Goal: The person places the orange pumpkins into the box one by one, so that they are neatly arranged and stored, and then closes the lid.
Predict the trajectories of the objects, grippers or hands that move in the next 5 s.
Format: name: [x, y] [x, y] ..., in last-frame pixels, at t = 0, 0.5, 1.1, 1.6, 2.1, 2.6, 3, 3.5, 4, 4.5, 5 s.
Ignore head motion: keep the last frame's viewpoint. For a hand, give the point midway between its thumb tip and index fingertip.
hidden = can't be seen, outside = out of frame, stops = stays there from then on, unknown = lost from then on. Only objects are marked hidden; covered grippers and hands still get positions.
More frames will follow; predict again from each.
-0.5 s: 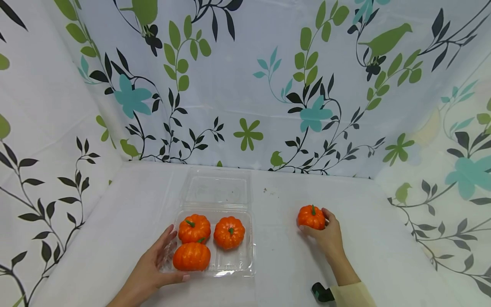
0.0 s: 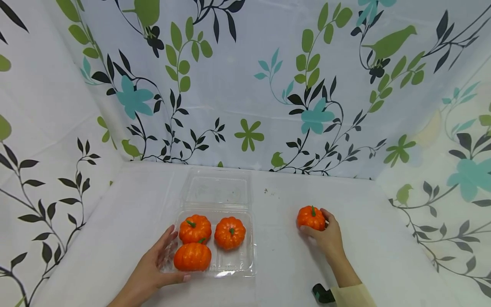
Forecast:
small orange pumpkin: [311, 219] [300, 217] [276, 223] [260, 234] [249, 243] [243, 247] [236, 250] [231, 255] [227, 256] stops
right hand: [308, 217] [297, 214] [276, 220] [261, 230] [251, 237] [246, 239] [240, 243] [234, 248] [230, 248] stops

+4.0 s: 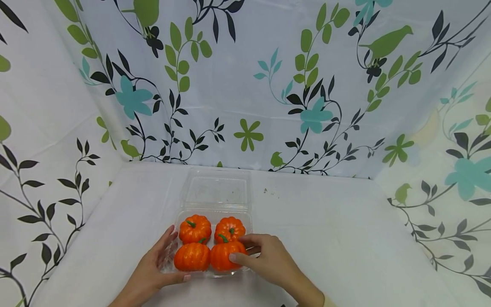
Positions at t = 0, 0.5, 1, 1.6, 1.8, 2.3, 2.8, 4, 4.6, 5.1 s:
left hand: [179, 246] [180, 245] [180, 245] [179, 245] [179, 246] [179, 246] [179, 246] [179, 246] [165, 214] [152, 178]
right hand: [230, 248] [228, 250] [227, 249] [225, 249] [225, 253] [227, 256] [228, 252] [231, 254] [238, 244] [250, 207]

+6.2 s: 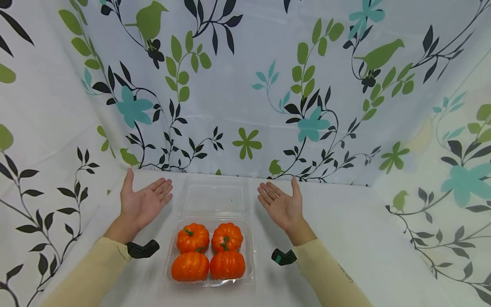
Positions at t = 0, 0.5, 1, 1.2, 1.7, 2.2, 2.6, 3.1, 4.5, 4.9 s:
clear plastic box with hinged lid: [213, 235] [213, 235] [213, 235] [213, 235] [213, 230] [214, 231] [214, 237] [210, 245] stops
left hand: [146, 174] [154, 184] [158, 184] [158, 181] [155, 172] [154, 169] [150, 184] [153, 226] [160, 269] [159, 269]
right hand: [275, 180] [266, 191] [266, 191] [267, 188] [267, 181] [272, 179] [272, 191] [263, 227] [249, 274] [248, 281]

